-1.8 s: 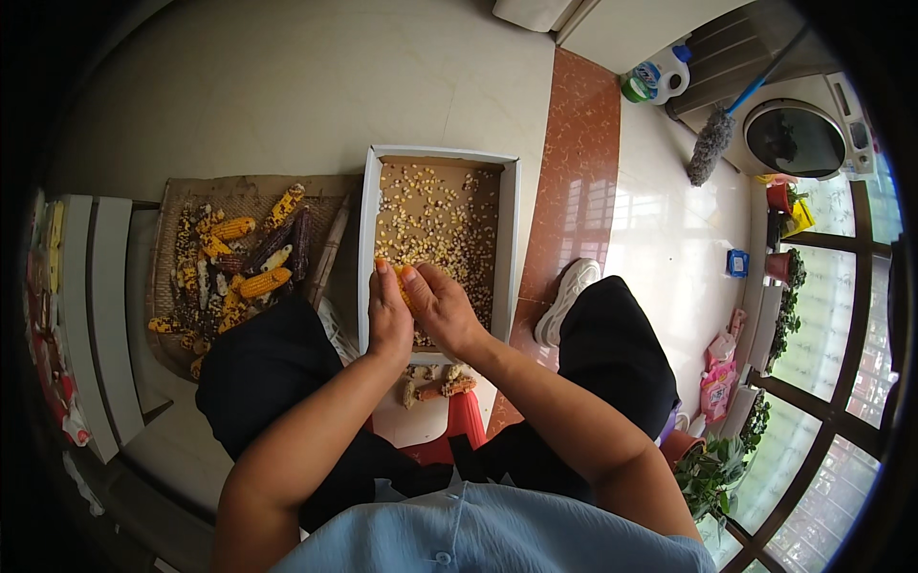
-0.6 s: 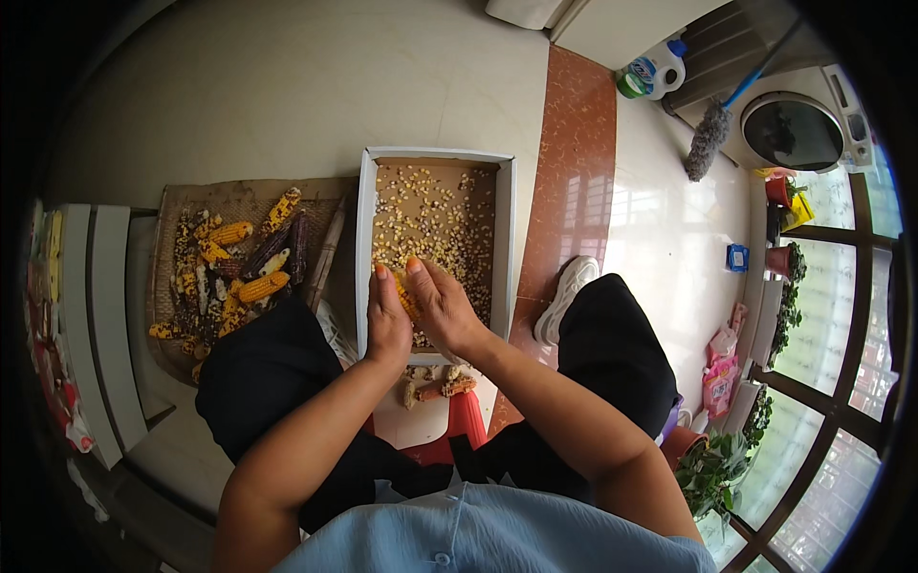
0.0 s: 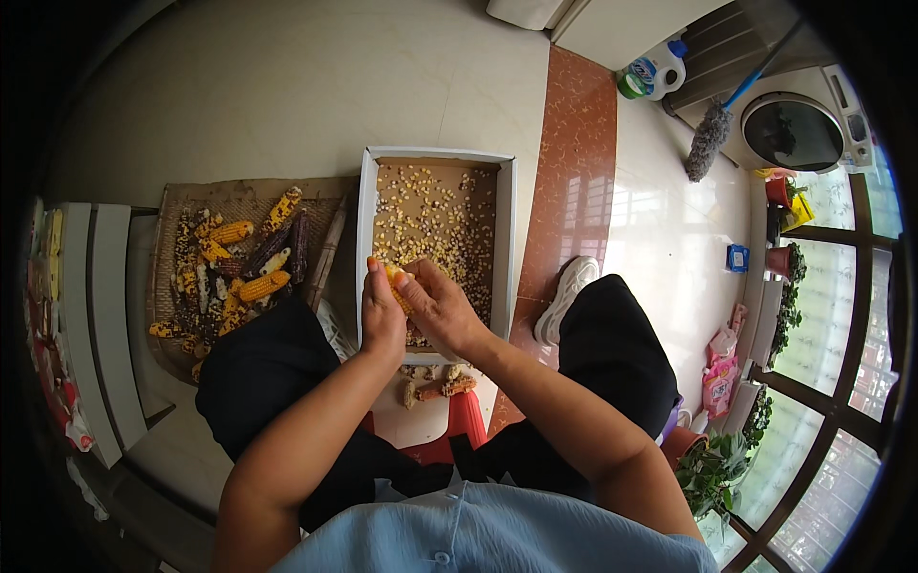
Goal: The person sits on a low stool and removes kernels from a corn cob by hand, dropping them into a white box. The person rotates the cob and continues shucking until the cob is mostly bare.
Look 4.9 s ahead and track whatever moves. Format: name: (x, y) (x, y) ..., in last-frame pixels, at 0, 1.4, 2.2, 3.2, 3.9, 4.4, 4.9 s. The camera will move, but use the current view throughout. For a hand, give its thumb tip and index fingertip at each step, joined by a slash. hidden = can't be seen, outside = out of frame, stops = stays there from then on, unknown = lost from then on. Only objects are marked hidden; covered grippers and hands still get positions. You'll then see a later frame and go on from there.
left hand: (369, 261)/(396, 262) (374, 261)/(395, 265) (370, 270)/(393, 269) (376, 266)/(391, 261) (385, 264)/(401, 267) (388, 269)/(405, 277) (382, 271)/(409, 276)

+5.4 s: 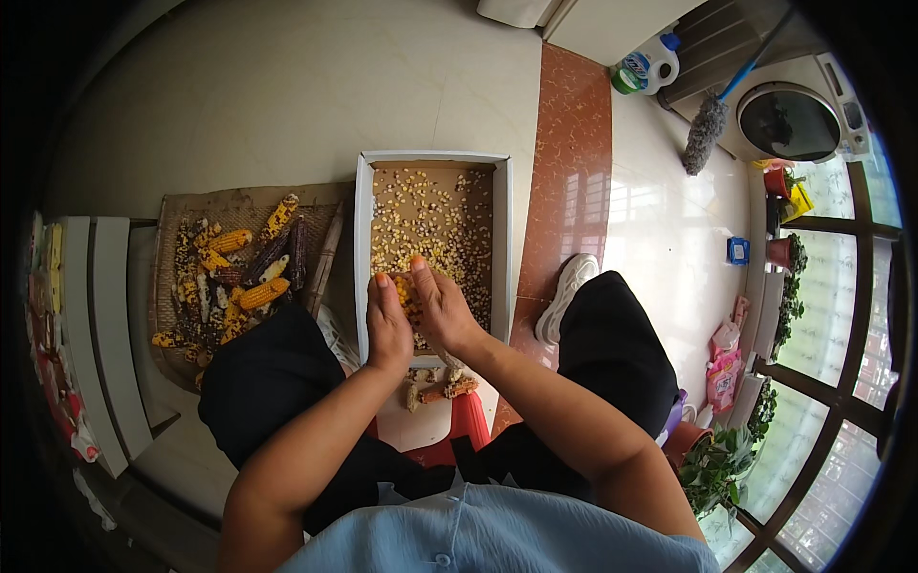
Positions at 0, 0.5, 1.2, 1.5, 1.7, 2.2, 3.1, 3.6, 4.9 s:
left hand: (380, 277)/(399, 280) (380, 276)/(404, 279) (379, 278)/(399, 281) (382, 277)/(403, 279) (370, 273)/(396, 278) (379, 274)/(397, 288) (366, 270)/(399, 283) stops
right hand: (413, 267)/(407, 291) (404, 274)/(405, 290) (410, 271)/(408, 287) (413, 270)/(408, 292) (403, 278)/(394, 291) (408, 280)/(409, 293) (406, 293)/(399, 291) stops

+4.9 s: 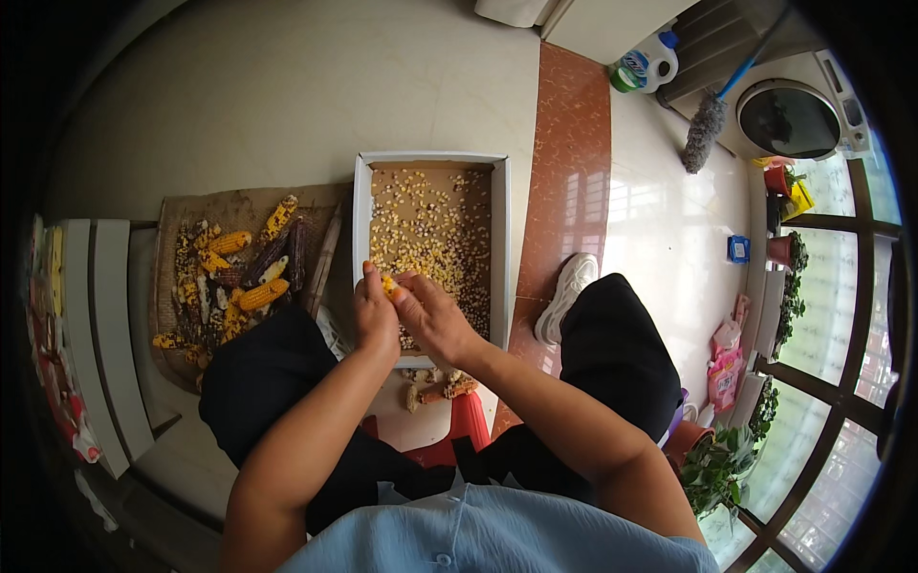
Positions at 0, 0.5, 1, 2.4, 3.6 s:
yellow corn cob: (390, 289) (401, 292) stops
left hand: (362, 267)/(391, 274) (376, 263)/(396, 274) (386, 273)/(403, 284) stops
right hand: (405, 291)/(402, 285) (412, 275)/(409, 297) (415, 275)/(422, 295) (408, 283)/(408, 300) (415, 273)/(409, 293)

